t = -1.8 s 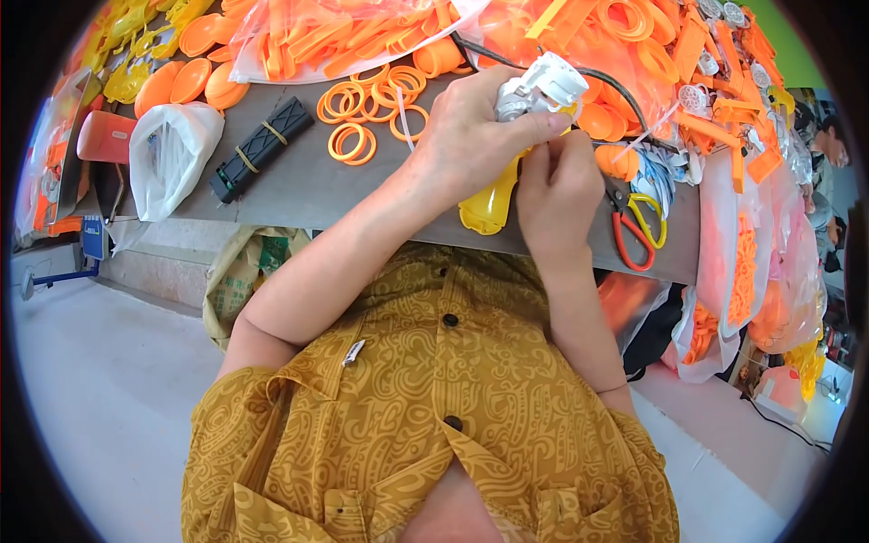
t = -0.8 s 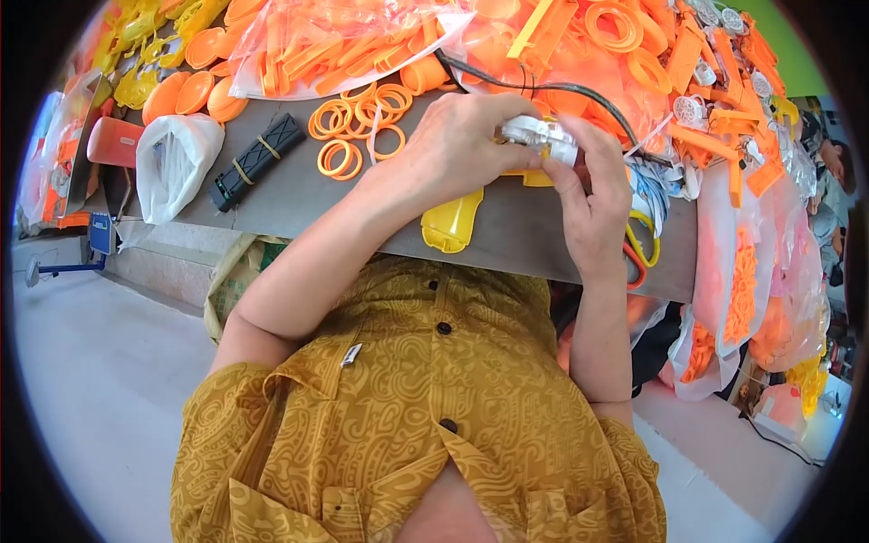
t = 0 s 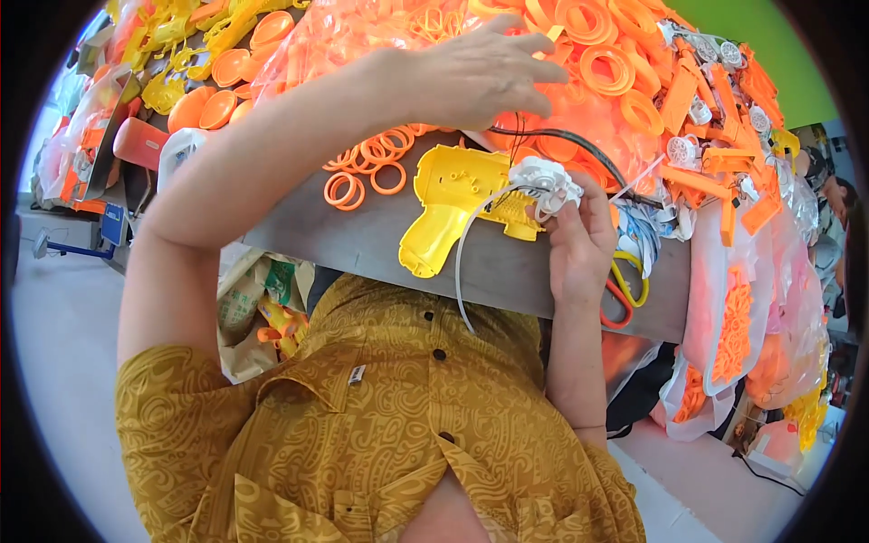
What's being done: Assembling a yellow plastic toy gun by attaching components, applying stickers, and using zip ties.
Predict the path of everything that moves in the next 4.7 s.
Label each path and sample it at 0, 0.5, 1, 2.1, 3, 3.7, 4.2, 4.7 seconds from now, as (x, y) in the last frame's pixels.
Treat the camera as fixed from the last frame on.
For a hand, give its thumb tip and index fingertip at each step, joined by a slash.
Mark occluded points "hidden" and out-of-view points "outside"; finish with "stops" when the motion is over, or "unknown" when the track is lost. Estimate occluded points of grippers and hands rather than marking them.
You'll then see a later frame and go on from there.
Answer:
white bubble motor mechanism with clear tube: (545, 185) (549, 192) (541, 182) (534, 191) (532, 185) (522, 179) (519, 176) (531, 202)
orange battery compartment: hidden hidden (429, 198) (456, 186) (450, 211) (425, 253) stops
left hand: (498, 95)/(540, 81) (493, 121)/(513, 106) (453, 229)/(466, 144) (471, 187)/(455, 170) (452, 188)/(462, 153) (478, 187)/(474, 174) (483, 211)/(484, 207) (485, 208)/(528, 185)
right hand: (564, 203)/(568, 173) (572, 212)/(570, 182) (560, 202)/(567, 178) (554, 214)/(562, 188) (560, 208)/(563, 177) (512, 191)/(517, 160) (515, 185)/(520, 160) (509, 196)/(517, 174)

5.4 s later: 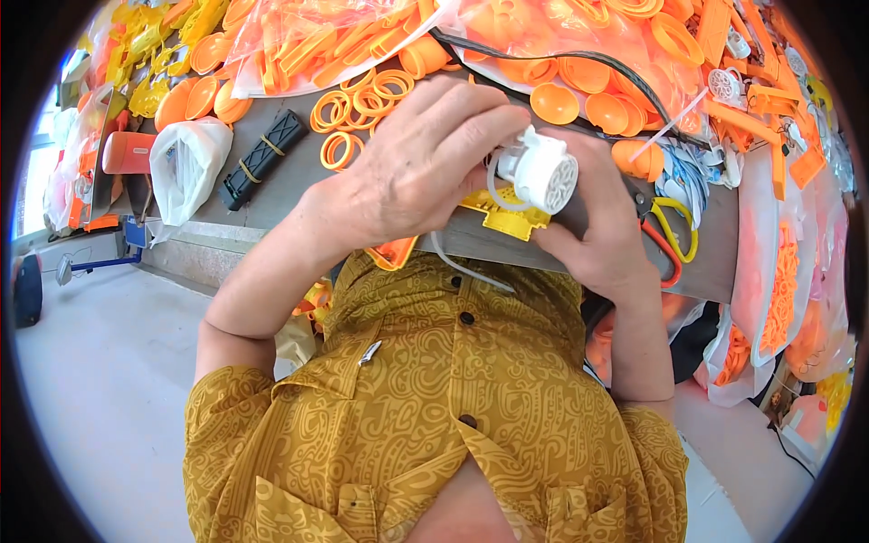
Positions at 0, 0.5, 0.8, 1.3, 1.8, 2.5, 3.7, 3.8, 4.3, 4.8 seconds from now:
white bubble motor mechanism with clear tube: (538, 170) (491, 94) (494, 82) (493, 76) (470, 77) (414, 139) (526, 145) (532, 141) (511, 133) (510, 134)
yellow toy gun shell half: (497, 212) (497, 156) (490, 138) (469, 135) (469, 135) (469, 158) (566, 151) (575, 148) (553, 144) (551, 148)
orange battery compartment: (395, 247) (414, 198) (417, 188) (406, 188) (398, 184) hidden (479, 230) (477, 228) (487, 223) (489, 220)
left hand: (481, 159)/(517, 108) (459, 130)/(470, 59) (457, 124)/(466, 51) (451, 110)/(474, 31) (439, 129)/(444, 65) (436, 155)/(441, 124) (501, 193)/(472, 143) (497, 179)/(469, 134) (493, 156)/(544, 96) (480, 153)/(534, 89)
right hand: (535, 223)/(544, 134) (495, 201)/(550, 80) (496, 166)/(543, 39) (495, 150)/(544, 30) (452, 163)/(528, 28) (406, 189)/(452, 37) (545, 193)/(603, 71) (545, 193)/(598, 72) (509, 193)/(596, 72) (529, 193)/(613, 76)

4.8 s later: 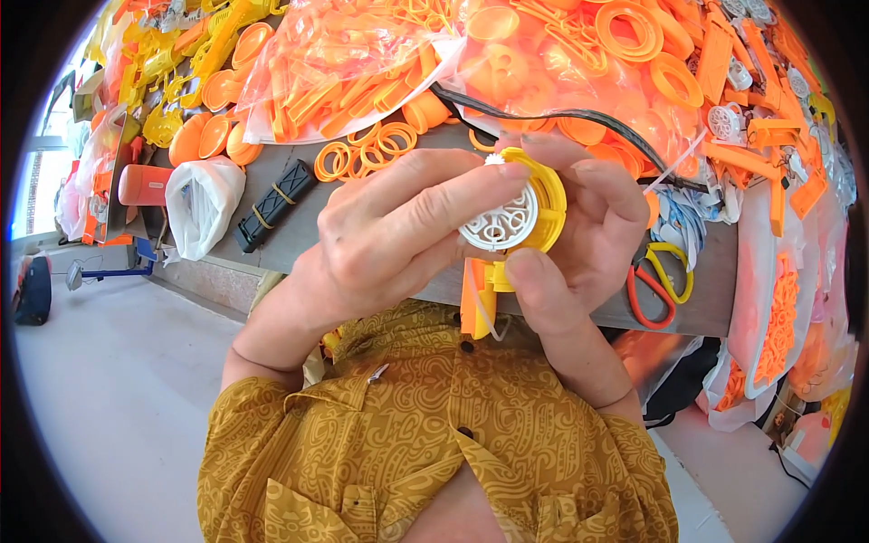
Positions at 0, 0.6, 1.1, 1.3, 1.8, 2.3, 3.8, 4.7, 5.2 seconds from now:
white bubble motor mechanism with clear tube: (497, 210) (553, 188) (509, 165) stops
yellow toy gun shell half: (543, 206) (527, 247) (463, 187) stops
orange battery compartment: (474, 293) (466, 292) (430, 233) stops
scissors with red and yellow handles: (652, 269) (652, 269) (652, 269) (652, 269) (652, 269) (637, 263) (530, 399) (526, 371) (698, 355)
left hand: (472, 221)/(519, 169) (516, 219)/(577, 180) (449, 195)/(476, 135) (472, 240)/(505, 199) (450, 188)/(469, 144) (479, 355)/(479, 338) (498, 347)/(519, 318) (496, 347)/(519, 320) (202, 206)/(197, 198)
right hand: (510, 270)/(595, 154) (566, 226)/(599, 126) (567, 258)/(591, 220) (480, 357)/(490, 321) (483, 295)/(502, 292) (670, 283)/(668, 245) (536, 409)/(543, 347) (515, 386)/(530, 346) (688, 340)/(696, 306)

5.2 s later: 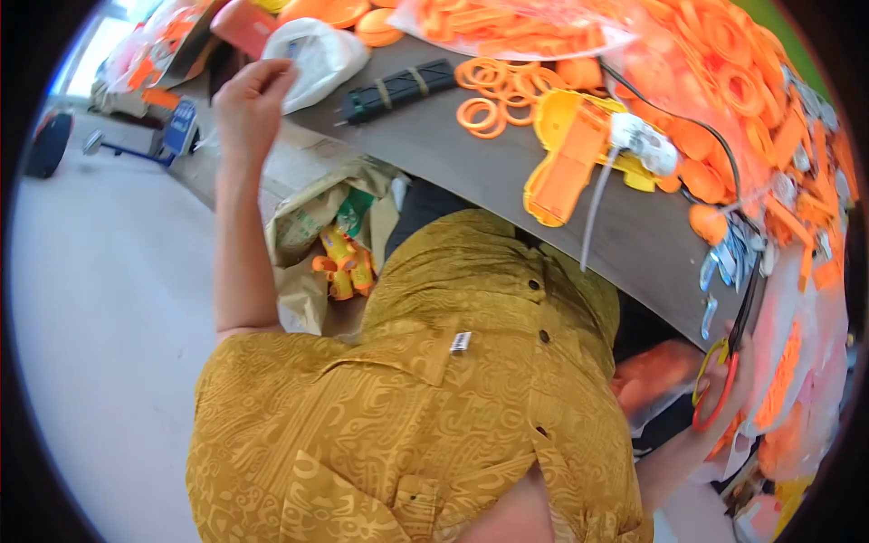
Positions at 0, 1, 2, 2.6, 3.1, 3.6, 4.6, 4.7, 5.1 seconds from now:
scissors with red and yellow handles: (726, 360) (743, 304) stops
blue printed sticker: (709, 316) (703, 302) (707, 279) stops
left hand: (290, 75)/(286, 67) (556, 246)/(568, 240) (625, 244)/(636, 228) (605, 246)/(610, 238) (605, 254)/(614, 244) (604, 242)/(612, 233) (630, 230)/(636, 217) (633, 227)/(637, 215) (612, 231)/(616, 220)
right hand: (717, 348)/(724, 324) (701, 314)/(714, 305) (646, 244)/(654, 244) (629, 154)/(638, 134) (642, 168)/(646, 152) (618, 159)/(624, 145) (807, 323)/(805, 323) (800, 309)/(797, 307) (788, 307)/(790, 305)

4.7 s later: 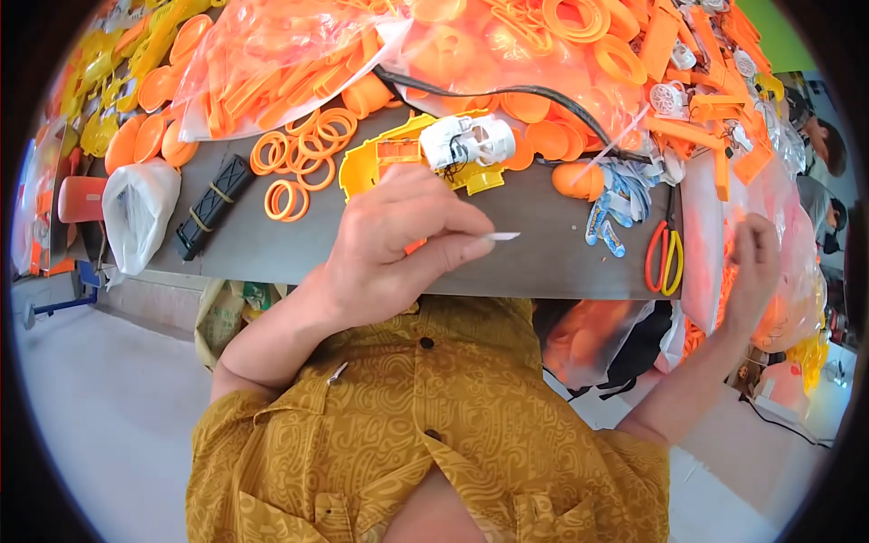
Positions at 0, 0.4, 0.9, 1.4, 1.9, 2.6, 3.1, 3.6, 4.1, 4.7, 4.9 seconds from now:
small orange ring trigger: hidden (734, 218) (572, 231) (504, 219) stops
translucent round bottle cap: hidden hidden hidden hidden hidden (595, 209) (527, 181) (520, 181) (501, 187) (492, 208) (468, 208)
left hand: (477, 250)/(475, 238) (457, 260)/(453, 251) (384, 182)/(396, 172) (410, 217)/(409, 201) (426, 231)/(425, 214) (523, 229)/(520, 222) (478, 195)/(484, 203) (471, 197)/(477, 205) (471, 197)/(477, 194) (466, 227)/(464, 201) (444, 231)/(428, 173)
right hand: (739, 226)/(734, 225) (722, 231)/(725, 227) (579, 253)/(581, 241) (719, 242)/(725, 234) (722, 270)/(722, 260) (611, 228)/(624, 191) (555, 198)/(533, 141) (547, 198)/(526, 141) (496, 223)/(509, 147) (478, 242)/(506, 170) (459, 247)/(493, 167)

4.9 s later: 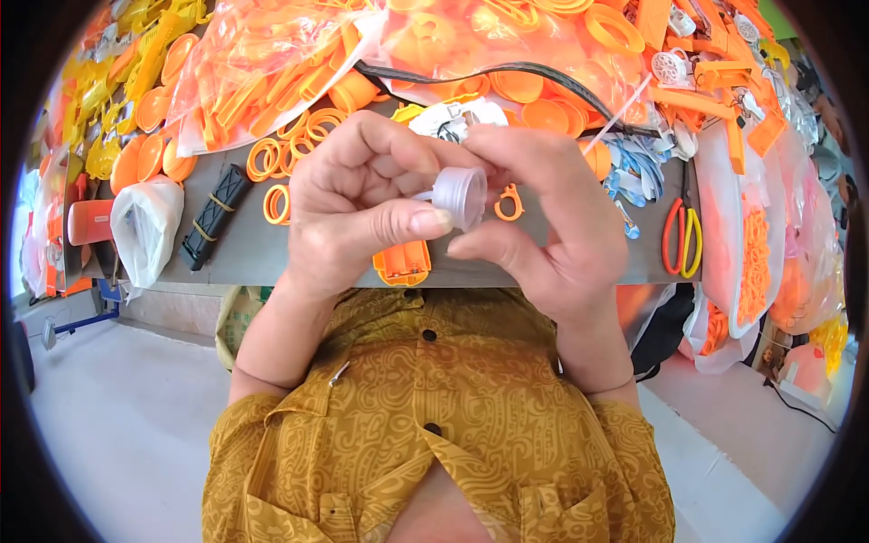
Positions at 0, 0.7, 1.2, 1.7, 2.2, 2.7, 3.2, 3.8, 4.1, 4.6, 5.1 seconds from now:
translucent round bottle cap: (459, 198) (461, 202) (434, 136) (419, 168) (432, 156) (489, 190) (481, 188) (467, 159) (480, 172) (466, 151) (462, 164)
left hand: (435, 225)/(415, 166) (453, 226)/(449, 153) (451, 156)/(448, 86) (598, 277)/(610, 302) (620, 267)/(654, 285) (496, 343)/(508, 324) (463, 216)/(476, 170) (451, 172)/(461, 126) (467, 179)/(480, 148) (455, 161)/(469, 143) (459, 173)/(476, 154)
right hand: (454, 240)/(479, 153) (503, 201)/(504, 194) (466, 136)/(457, 112) (496, 162)/(492, 139) (478, 151)/(486, 147) (498, 202)/(499, 198) (514, 214)/(490, 195) (490, 170)/(476, 179) (521, 176)/(505, 173) (512, 181)/(508, 138) (492, 189)/(475, 148)

